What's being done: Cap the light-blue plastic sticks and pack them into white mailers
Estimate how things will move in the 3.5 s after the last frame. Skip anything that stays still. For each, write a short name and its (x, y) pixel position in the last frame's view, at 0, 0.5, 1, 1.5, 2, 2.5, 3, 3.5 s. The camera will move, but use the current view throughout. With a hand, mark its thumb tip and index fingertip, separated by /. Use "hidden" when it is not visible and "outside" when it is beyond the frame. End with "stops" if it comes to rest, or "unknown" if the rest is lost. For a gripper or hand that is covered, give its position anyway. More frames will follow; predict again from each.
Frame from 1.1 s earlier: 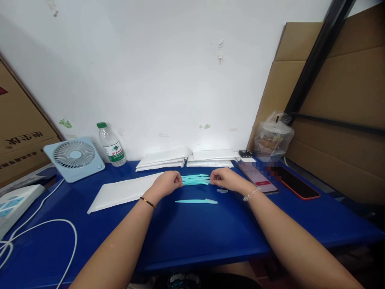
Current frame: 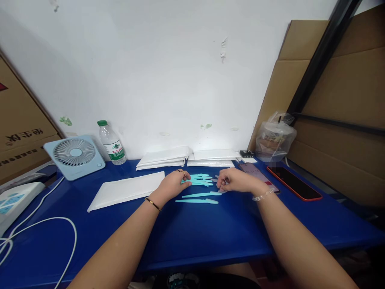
light-blue plastic stick: (195, 181) (196, 178) (197, 179) (203, 197) stops
clear plastic cap: (219, 185) (214, 179) (212, 179) (217, 202) stops
clear plastic cap: hidden hidden hidden (219, 182) (214, 180) (212, 189) stops
clear plastic cap: hidden hidden hidden hidden hidden hidden (223, 179) (213, 179)
right hand: (220, 191)/(218, 190) (216, 183)/(216, 183) (213, 182)/(213, 182) (222, 187)/(222, 187) (216, 185)/(217, 184) (217, 180)/(216, 181) (227, 182)/(226, 183) (215, 179)/(214, 181)

